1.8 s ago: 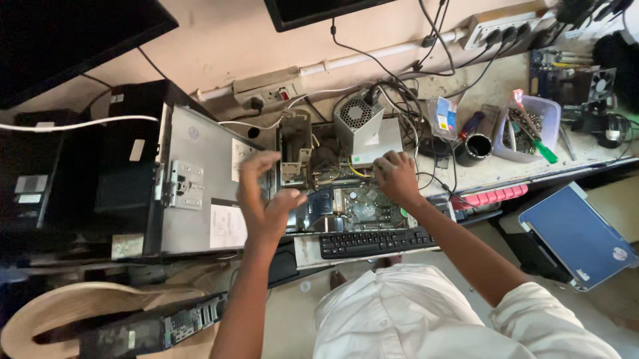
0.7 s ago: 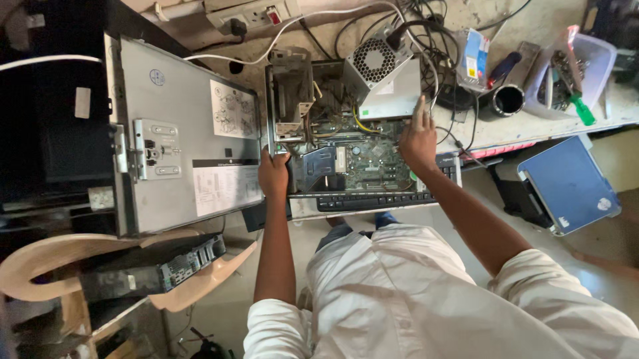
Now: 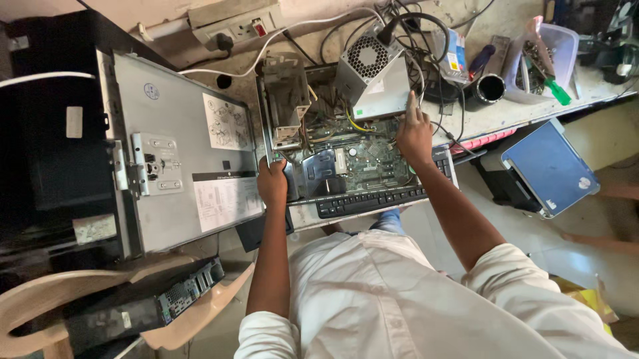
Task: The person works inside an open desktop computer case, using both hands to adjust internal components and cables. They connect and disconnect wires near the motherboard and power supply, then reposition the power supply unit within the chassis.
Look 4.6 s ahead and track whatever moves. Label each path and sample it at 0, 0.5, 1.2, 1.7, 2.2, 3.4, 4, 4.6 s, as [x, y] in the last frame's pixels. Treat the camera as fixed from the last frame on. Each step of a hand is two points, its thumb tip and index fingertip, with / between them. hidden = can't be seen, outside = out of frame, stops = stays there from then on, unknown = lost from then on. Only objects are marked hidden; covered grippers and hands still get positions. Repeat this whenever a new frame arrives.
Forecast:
right hand: [404, 119]/[415, 93] [405, 122]/[415, 96] [413, 116]/[417, 105] [412, 117]/[413, 118] stops

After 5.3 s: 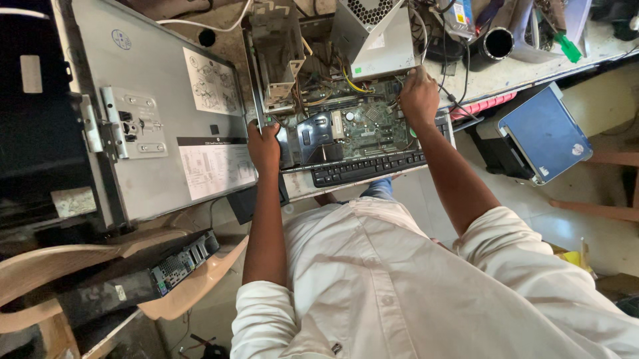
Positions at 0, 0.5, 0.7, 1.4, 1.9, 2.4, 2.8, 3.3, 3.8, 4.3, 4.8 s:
right hand: [414, 71]/[413, 75] [413, 70]/[413, 77] [413, 71]/[413, 76] [414, 70]/[413, 76] [413, 70]/[411, 76] [413, 71]/[413, 74] [413, 70]/[413, 75] [413, 69]/[412, 75] [414, 70]/[414, 74] [413, 70]/[415, 74] [414, 72]/[419, 62]

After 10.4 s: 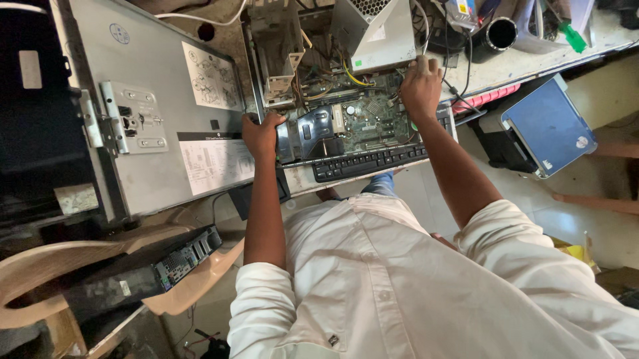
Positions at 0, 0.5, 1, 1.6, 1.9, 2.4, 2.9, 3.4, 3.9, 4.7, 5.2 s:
black power cord: [442, 2] [442, 2] outside outside outside [414, 11] stops
silver power supply with fan grille: [364, 21] [364, 21] [364, 21] outside outside outside stops
left hand: [279, 117]/[252, 117] [283, 114]/[250, 114] [326, 106]/[294, 95] [360, 23]/outside [358, 26]/outside [312, 115]/[308, 108] [290, 122]/[260, 105] stops
right hand: [415, 64]/[417, 60] [432, 70]/[436, 61] outside outside outside [414, 66]/[408, 56] [372, 110]/[370, 97] [370, 107]/[375, 104] [361, 97]/[368, 94] [359, 87]/[352, 82] [323, 83]/[321, 81]

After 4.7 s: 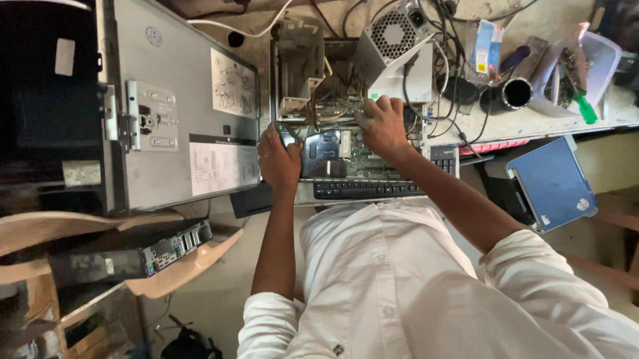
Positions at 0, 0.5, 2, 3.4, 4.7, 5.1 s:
left hand: [298, 140]/[271, 120] [296, 142]/[270, 122] [306, 146]/[311, 135] [307, 140]/[320, 113] [331, 140]/[321, 129] [332, 138]/[324, 124]
right hand: [366, 121]/[360, 115] [333, 113]/[331, 110] [411, 136]/[406, 127] [391, 135]/[386, 128] [383, 112]/[382, 110] [380, 115]/[379, 111]

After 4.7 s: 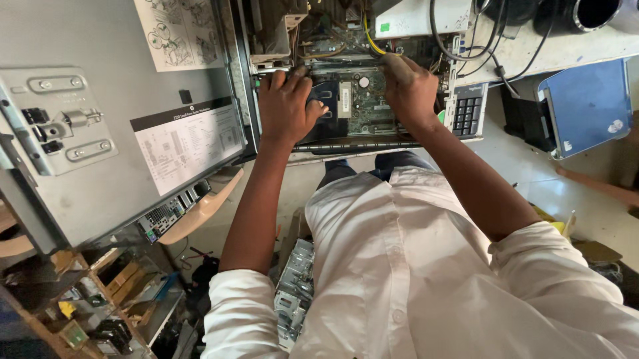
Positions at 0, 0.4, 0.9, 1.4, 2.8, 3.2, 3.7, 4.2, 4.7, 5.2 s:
left hand: [319, 104]/[305, 90] [320, 102]/[308, 84] [290, 95]/[307, 81] [298, 105]/[316, 68] [314, 102]/[304, 74] [316, 102]/[302, 72] [317, 102]/[303, 74] [314, 100]/[302, 74] [316, 102]/[302, 76] [315, 97]/[302, 69]
right hand: [386, 64]/[384, 61] [382, 67]/[381, 61] [384, 74]/[382, 65] [387, 70]/[386, 67] [369, 74]/[366, 70] [371, 74]/[366, 72] [370, 74]/[366, 70] [369, 71]/[364, 71] [370, 67]/[361, 66] [376, 67]/[367, 66]

